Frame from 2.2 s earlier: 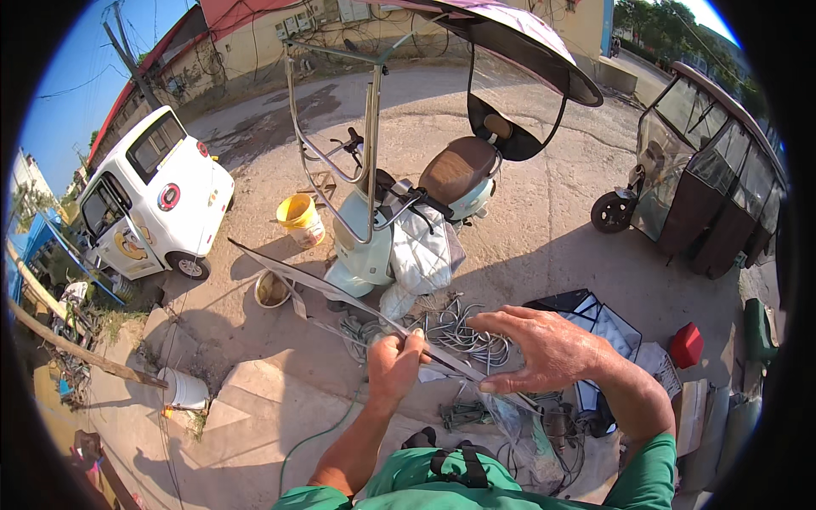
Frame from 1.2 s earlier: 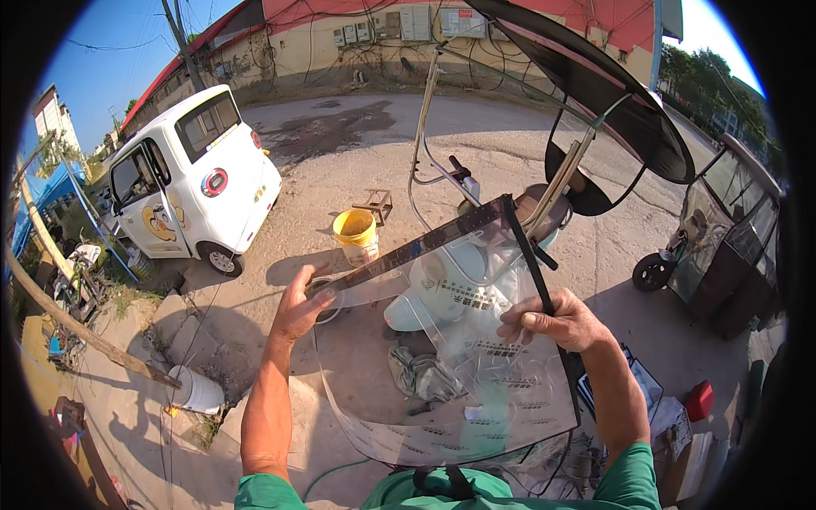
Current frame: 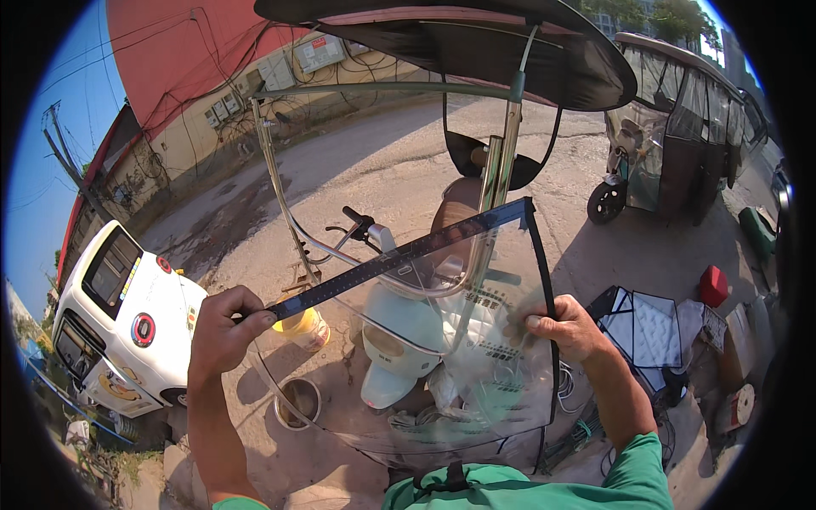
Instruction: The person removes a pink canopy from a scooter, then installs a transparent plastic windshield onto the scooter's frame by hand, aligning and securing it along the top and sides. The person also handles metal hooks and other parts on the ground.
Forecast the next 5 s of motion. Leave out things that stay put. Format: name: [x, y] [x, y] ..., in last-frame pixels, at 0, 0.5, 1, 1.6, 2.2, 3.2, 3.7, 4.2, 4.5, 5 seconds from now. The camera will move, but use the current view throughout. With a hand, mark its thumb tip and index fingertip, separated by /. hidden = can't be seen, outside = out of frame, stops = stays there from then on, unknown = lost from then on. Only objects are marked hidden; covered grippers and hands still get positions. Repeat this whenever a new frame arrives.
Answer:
transparent plastic windshield with black trim: [414, 354] [327, 327] [316, 300] [335, 263] [310, 270] [336, 231] [344, 223] [350, 219] [349, 217] [348, 208]
left hand: [267, 319]/[258, 317] [242, 283]/[237, 280] [242, 231]/[235, 229] [265, 166]/[253, 169] [244, 213]/[243, 204] [230, 149]/[228, 145] [236, 134]/[234, 133] [237, 127]/[237, 127] [235, 124]/[240, 121] [232, 113]/[234, 113]
right hand: [528, 323]/[510, 318] [426, 321]/[418, 317] [449, 260]/[441, 253] [541, 187]/[532, 177] [641, 170]/[638, 153] [729, 223]/[723, 213] [726, 224]/[722, 216] [736, 236]/[731, 229] [737, 242]/[732, 231] [745, 231]/[739, 221]

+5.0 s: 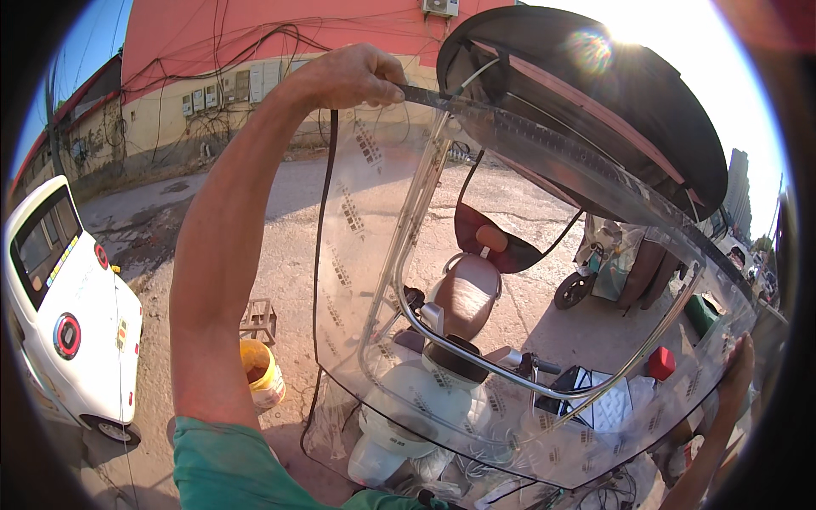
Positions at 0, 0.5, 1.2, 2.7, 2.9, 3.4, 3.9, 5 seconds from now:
transparent plastic windshield with black trim: [520, 306] [514, 301] [501, 290] [495, 288] [499, 291] [506, 297] [619, 332] [632, 339]
left hand: [400, 99]/[390, 99] [404, 97]/[398, 96] [398, 87]/[395, 85] [406, 97]/[407, 91] [407, 99]/[410, 84] [407, 119]/[410, 86] [592, 214]/[618, 193] [690, 260]/[685, 243]
right hand: [749, 340]/[746, 334] [748, 338]/[746, 330] [751, 342]/[749, 336] [736, 350]/[733, 347] [735, 348]/[733, 343] [735, 336]/[732, 331] [730, 330]/[724, 327] [714, 323]/[708, 321]

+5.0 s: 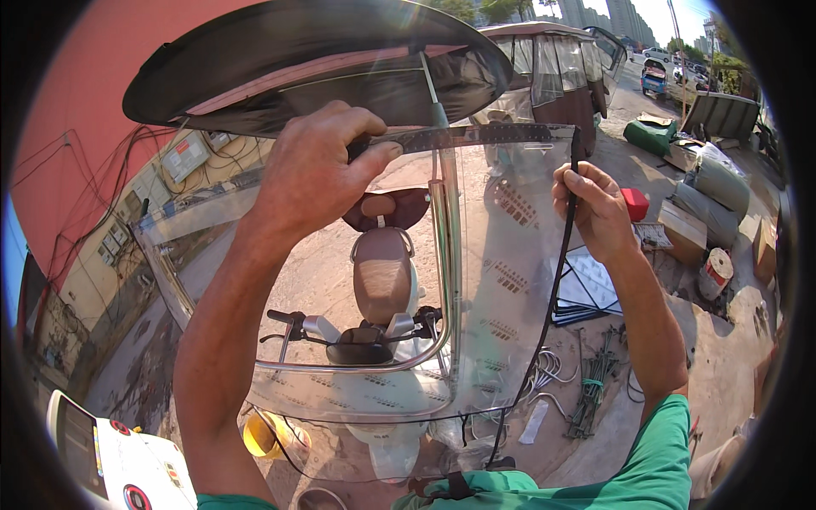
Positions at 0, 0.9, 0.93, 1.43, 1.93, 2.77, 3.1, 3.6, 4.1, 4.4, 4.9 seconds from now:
transparent plastic windshield with black trim: [370, 300] [366, 294] [366, 294] [370, 290] [385, 286] [372, 299] [355, 307] [316, 312] [312, 304] stops
left hand: [389, 152]/[376, 136] [393, 159]/[384, 130] [393, 159]/[384, 130] [396, 160]/[390, 134] [394, 162]/[388, 138] [392, 165]/[384, 141] [395, 162]/[385, 139] [395, 158]/[385, 137] [345, 158]/[340, 146] [335, 156]/[326, 143] [319, 168]/[298, 160]
right hand: [570, 172]/[560, 175] [565, 165]/[555, 167] [564, 166]/[555, 168] [538, 137]/[506, 146] [452, 150]/[435, 142] [500, 101]/[448, 129] [468, 156]/[456, 133] [461, 158]/[471, 120] [452, 154]/[470, 125] [447, 138]/[472, 132] [444, 138]/[472, 135]

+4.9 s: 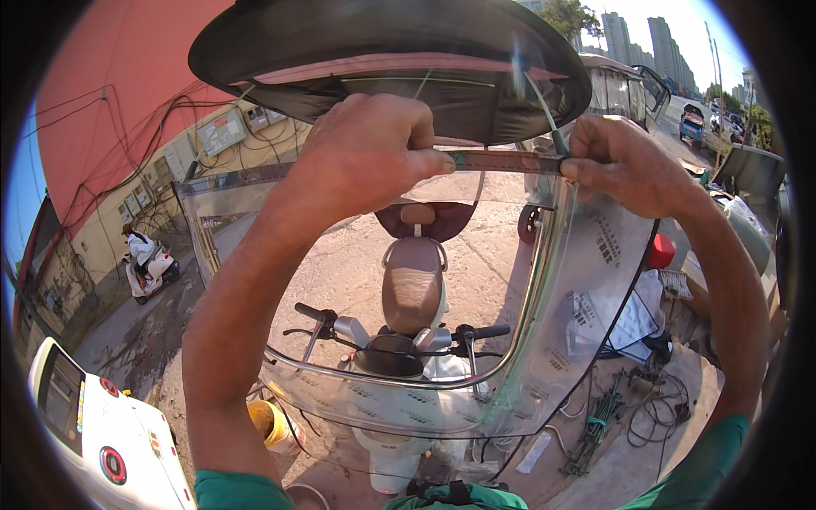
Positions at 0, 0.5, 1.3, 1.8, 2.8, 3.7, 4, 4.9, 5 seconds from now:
transparent plastic windshield with black trim: [402, 312] [406, 314] [438, 317] [438, 333] [308, 335] [230, 474] outside hidden hidden
left hand: [435, 168]/[409, 154] [400, 176]/[367, 168] [358, 173]/[328, 174] [357, 186]/[327, 183] [187, 195]/[197, 196] [105, 344]/[106, 344] unknown
right hand: [564, 168]/[586, 171] [562, 171]/[586, 170] [582, 183]/[587, 163] [585, 211]/[595, 192] [655, 246]/[670, 209] [595, 477]/[618, 450] outside outside outside

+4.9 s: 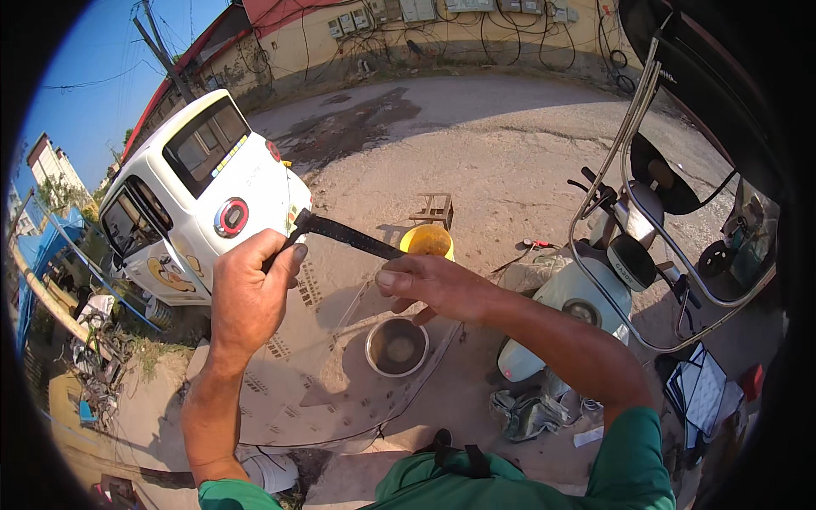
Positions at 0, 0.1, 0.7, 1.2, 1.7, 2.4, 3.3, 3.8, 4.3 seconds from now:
transparent plastic windshield with black trim: [338, 338] [338, 349] [421, 285] [517, 298] [664, 393] [734, 271] [679, 186] [677, 174] [681, 174]
left hand: [301, 250]/[285, 265] [334, 258]/[324, 260] [433, 273]/[423, 251] [452, 211]/[453, 192] [514, 333]/[517, 324] [543, 177]/[541, 173] [609, 20]/[604, 10] [595, 13]/[589, 5] [592, 17]/[587, 10]
right hand: [379, 272]/[384, 279] [354, 255]/[365, 275] [469, 238]/[460, 241] [641, 253]/[622, 251] [759, 338]/[752, 332] unknown

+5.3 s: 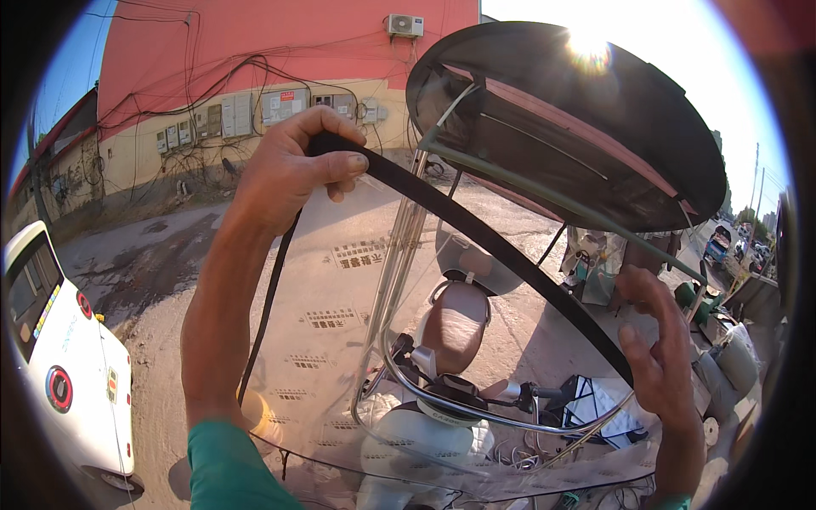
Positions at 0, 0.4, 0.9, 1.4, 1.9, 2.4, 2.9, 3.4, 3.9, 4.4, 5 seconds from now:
transparent plastic windshield with black trim: [433, 363] [419, 346] [436, 310] [437, 308] [422, 297] [421, 290] [419, 286] [414, 290] [420, 289] [411, 285] [425, 286]
left hand: [364, 162]/[357, 143] [310, 146]/[346, 158] [398, 154]/[435, 164] [441, 192]/[451, 173] [434, 173]/[445, 163] [388, 124]/[436, 155] [399, 140]/[431, 147] [392, 78]/[430, 142] [394, 160]/[418, 151] [385, 157]/[416, 150] [396, 159]/[424, 151]
right hand: [628, 329]/[634, 276] [514, 281]/[531, 284] [525, 204]/[551, 210] [489, 175]/[518, 171] [481, 175]/[505, 168] [473, 178]/[508, 168] [468, 179]/[526, 166] [459, 171]/[507, 147] [469, 183]/[520, 160] [467, 180]/[513, 165] [472, 182]/[517, 169]

